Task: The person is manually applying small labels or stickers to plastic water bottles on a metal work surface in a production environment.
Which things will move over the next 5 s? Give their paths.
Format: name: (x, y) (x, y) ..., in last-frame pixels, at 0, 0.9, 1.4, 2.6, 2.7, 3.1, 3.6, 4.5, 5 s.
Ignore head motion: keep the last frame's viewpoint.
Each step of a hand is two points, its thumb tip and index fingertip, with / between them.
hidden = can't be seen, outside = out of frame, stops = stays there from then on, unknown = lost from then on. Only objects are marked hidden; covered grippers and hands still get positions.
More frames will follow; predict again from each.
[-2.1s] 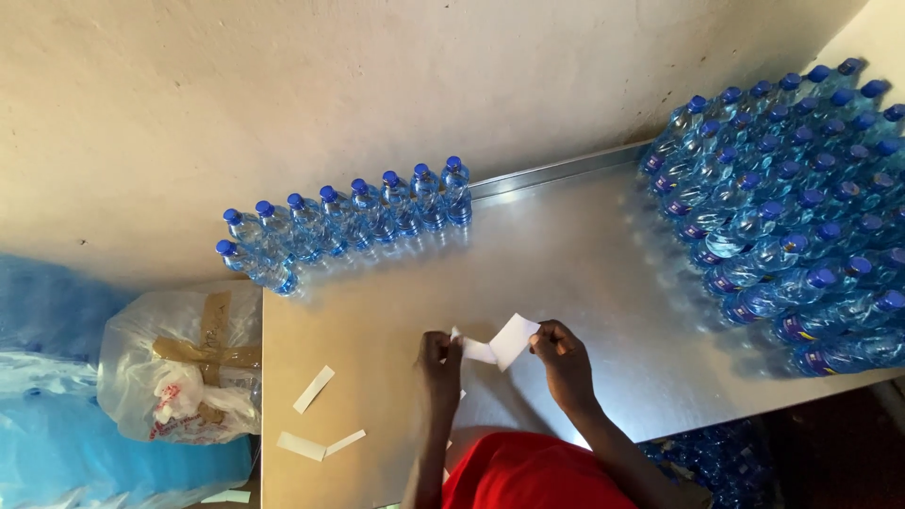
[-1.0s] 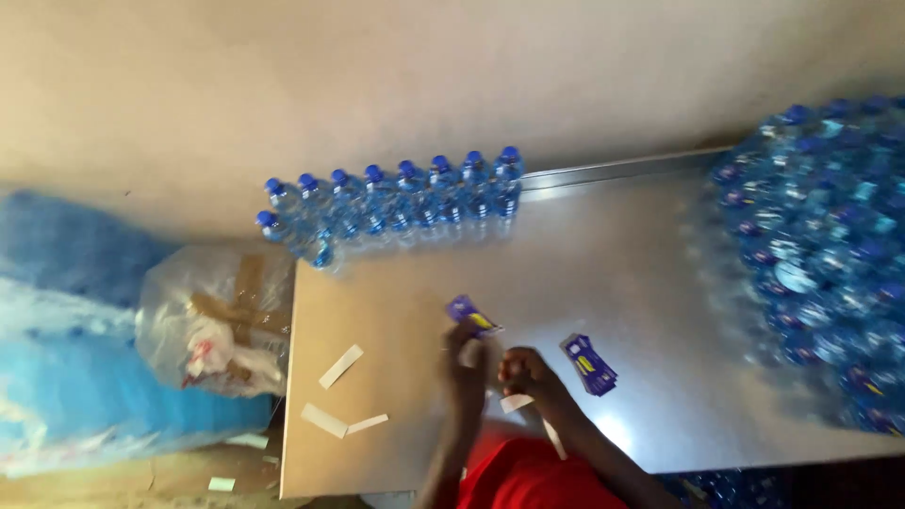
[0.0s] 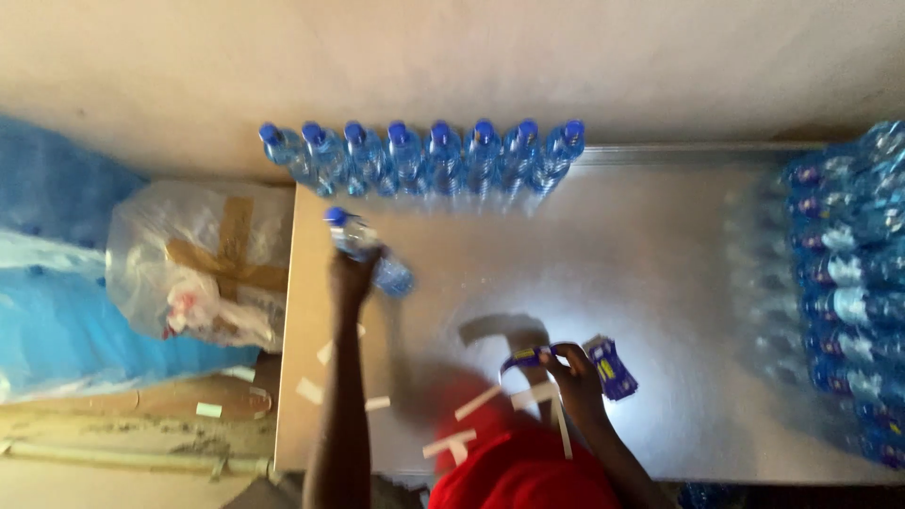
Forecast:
clear blue-capped water bottle: (369, 253) (478, 344) (475, 343) (470, 346) (469, 346) (476, 355) (540, 342) (869, 454) outside
purple and yellow sticker label: (527, 358) (485, 374) (479, 364) (477, 374) (476, 372) (485, 383) (524, 394) (831, 432) (854, 437)
left hand: (384, 250)/(368, 248) (489, 386)/(485, 390) (486, 375)/(483, 388) (471, 380)/(471, 387) (469, 379)/(470, 386) (460, 370)/(476, 364) (514, 376)/(509, 340) (486, 370)/(490, 356) (524, 446)/(534, 433)
right hand: (542, 357)/(544, 354) (502, 369)/(507, 381) (501, 363)/(507, 378) (498, 349)/(493, 367) (499, 350)/(493, 367) (502, 372)/(489, 373) (535, 348)/(527, 333) (844, 434)/(888, 450) (746, 399)/(762, 406)

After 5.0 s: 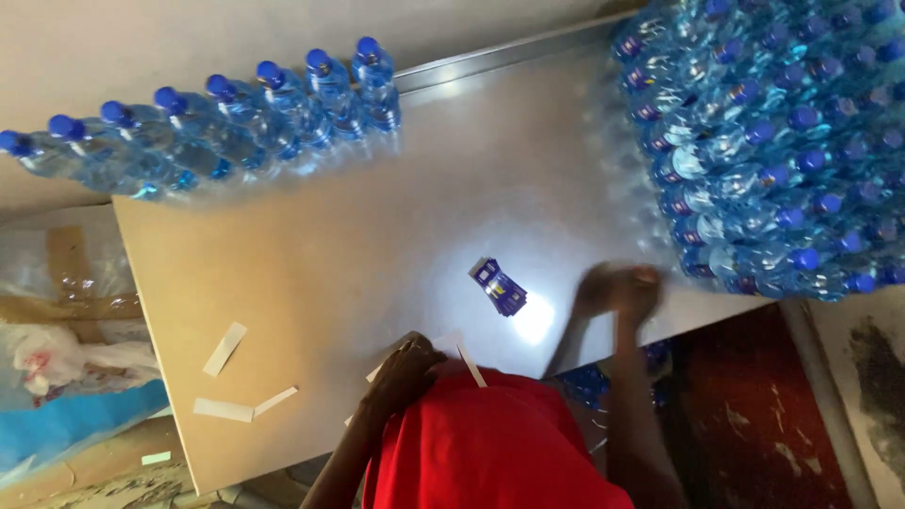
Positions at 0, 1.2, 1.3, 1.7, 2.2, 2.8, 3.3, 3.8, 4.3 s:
clear blue-capped water bottle: (215, 133) (215, 133) (215, 133) (215, 133) (215, 133) (215, 133) (215, 133) (239, 102) (330, 262)
purple and yellow sticker label: hidden (467, 304) (462, 305) (445, 296) (432, 323) (318, 292) (412, 253) (439, 271) (370, 302)
wide white backing strip: hidden hidden hidden (445, 280) (343, 343) stops
left hand: (442, 372)/(450, 357) (461, 291)/(462, 289) (458, 292)/(453, 284) (439, 295)/(435, 300) (418, 336)/(411, 313) (298, 310)/(302, 307) (399, 279)/(358, 252) (287, 113)/(262, 124) (365, 262)/(354, 282)
right hand: (628, 266)/(642, 268) (490, 299)/(482, 299) (478, 300)/(476, 304) (466, 299)/(466, 306) (452, 314)/(444, 314) (438, 321)/(434, 312) (430, 267)/(434, 263) (462, 276)/(465, 272) (382, 285)/(387, 288)

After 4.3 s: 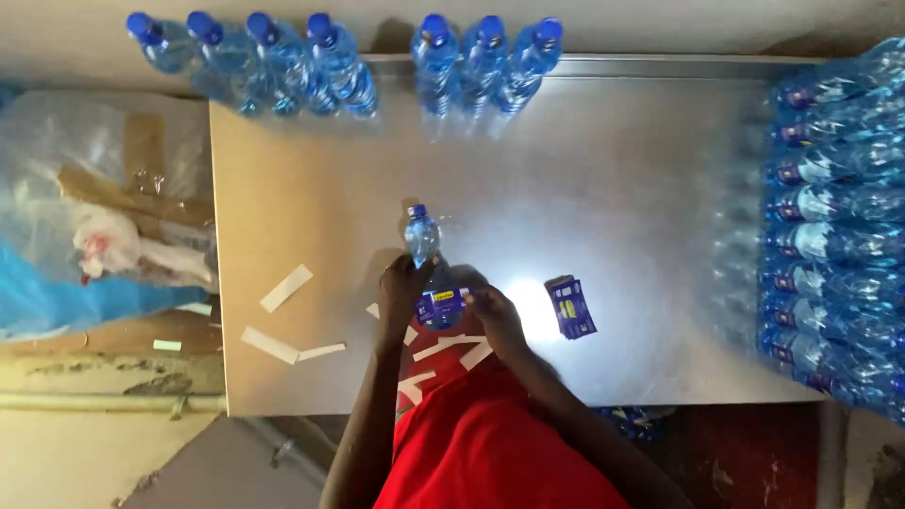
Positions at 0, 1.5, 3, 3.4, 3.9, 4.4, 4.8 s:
clear blue-capped water bottle: (428, 262) (425, 253) (589, 342) (789, 409) (849, 407) stops
purple and yellow sticker label: (443, 301) (434, 293) (546, 357) (741, 379) (790, 382) stops
left hand: (443, 254)/(422, 268) (428, 283)/(428, 296) (536, 375)/(548, 326) (467, 378)/(503, 355) (486, 379)/(504, 365) (450, 420)/(457, 396) (460, 453)/(460, 433)
right hand: (461, 289)/(462, 291) (450, 281)/(451, 293) (555, 340)/(559, 330) (766, 399)/(786, 407) (817, 386)/(855, 402) (602, 379)/(619, 369) (510, 394)/(520, 370)

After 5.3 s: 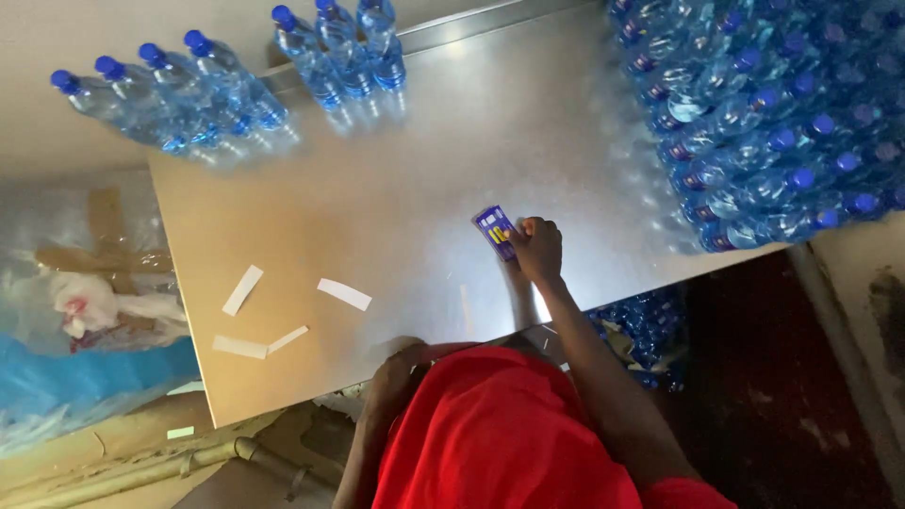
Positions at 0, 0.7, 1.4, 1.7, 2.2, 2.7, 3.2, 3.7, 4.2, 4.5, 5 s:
clear blue-capped water bottle: (310, 59) (310, 59) (310, 59) (310, 59) (310, 59) (310, 59) (310, 59) (310, 59) (310, 59) (309, 57) (374, 185)
purple and yellow sticker label: (496, 230) (495, 228) (460, 258) (444, 258) (433, 239) (437, 235) (434, 239) (310, 203) (433, 167) (428, 212) (388, 226)
wide white backing strip: hidden hidden hidden hidden hidden (412, 242) (391, 301) stops
left hand: (438, 360)/(444, 350) (463, 231)/(476, 226) (393, 229)/(396, 227) (396, 256)/(400, 254) (421, 228)/(415, 225) (398, 239)/(396, 250) (430, 243)/(430, 240) (328, 223)/(315, 218) (352, 121)/(297, 96) (335, 69)/(315, 62) (367, 202)/(363, 209)
right hand: (509, 232)/(521, 230) (503, 240)/(489, 235) (466, 266)/(460, 240) (453, 268)/(449, 262) (448, 237)/(446, 240) (450, 235)/(451, 240) (435, 236)/(425, 235) (412, 267)/(410, 255) (457, 178)/(461, 176) (443, 204)/(444, 198) (403, 209)/(409, 215)

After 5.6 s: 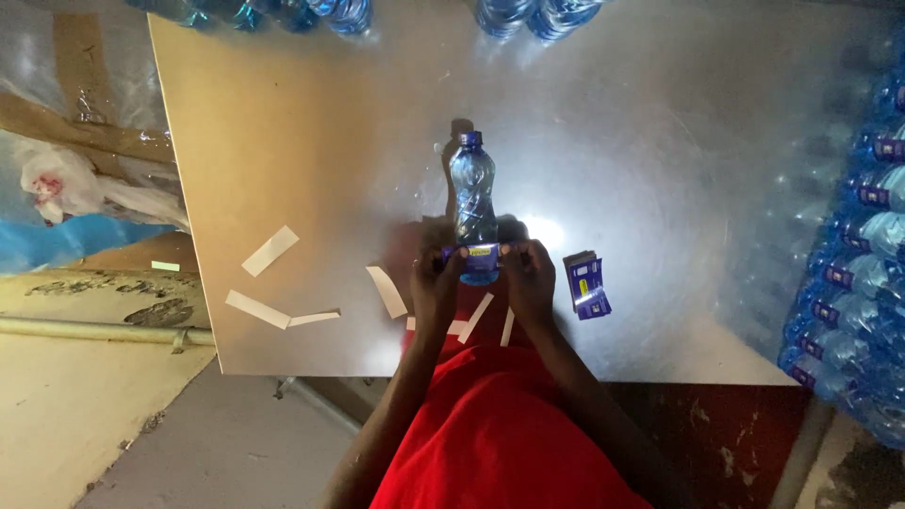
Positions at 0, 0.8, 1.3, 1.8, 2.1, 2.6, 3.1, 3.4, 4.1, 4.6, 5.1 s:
clear blue-capped water bottle: (475, 205) (471, 200) (460, 206) (477, 226) (477, 221) (605, 287) (810, 239) outside outside stops
purple and yellow sticker label: (478, 256) (474, 252) (468, 255) (486, 264) (484, 262) (558, 305) (744, 218) (842, 150) (847, 145) stops
purple and yellow sticker label: hidden hidden hidden hidden hidden hidden hidden hidden (580, 276) (585, 313) (573, 347)
stack of purple labels: (587, 286) (587, 286) (587, 286) (587, 286) (587, 286) (587, 286) (587, 286) (587, 286) (582, 283) (583, 319) (583, 298)
left hand: (476, 234)/(465, 258) (469, 232)/(460, 244) (456, 236)/(453, 245) (451, 254)/(465, 251) (477, 242)/(459, 218) (555, 302)/(562, 266) (501, 288)/(501, 266) (474, 286)/(474, 269) (501, 287)/(500, 268) (572, 313)/(583, 300) (572, 350)/(567, 329)
right hand: (506, 244)/(510, 257) (492, 229)/(491, 239) (486, 225)/(479, 227) (498, 250)/(479, 256) (488, 265)/(473, 261) (575, 296)/(598, 265) (777, 223)/(815, 242) (888, 140)/outside (590, 272)/(599, 269) (593, 313)/(588, 301) (573, 352)/(566, 352)

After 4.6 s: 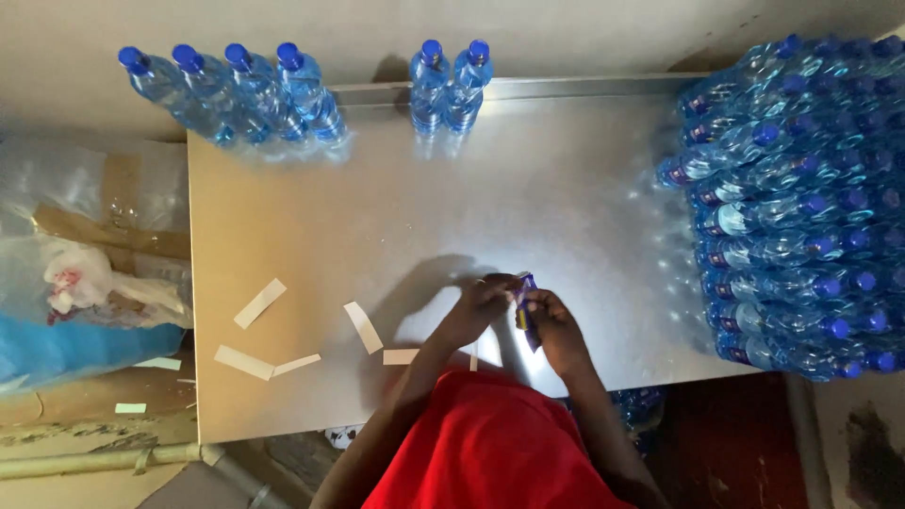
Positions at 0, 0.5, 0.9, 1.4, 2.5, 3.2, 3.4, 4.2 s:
purple and yellow sticker label: (525, 300) (506, 292) (501, 284) (489, 294) (424, 260) (429, 235) (418, 217) (487, 243)
stack of purple labels: (530, 320) (529, 309) (528, 301) stops
wide white backing strip: hidden hidden (459, 290) hidden (442, 306) (437, 280) (439, 277) (439, 268)
left hand: (511, 293)/(518, 284) (504, 288)/(499, 280) (449, 280)/(442, 282) (490, 300)/(479, 301) (424, 259)/(416, 259) (411, 229)/(422, 231) (426, 233)/(411, 215) (438, 110)/(419, 90)
right hand: (533, 303)/(528, 296) (507, 296)/(504, 302) (520, 292)/(519, 299) (505, 299)/(499, 298) (457, 318)/(458, 299) (451, 262)/(444, 266) (443, 279)/(447, 252) (509, 233)/(508, 229)

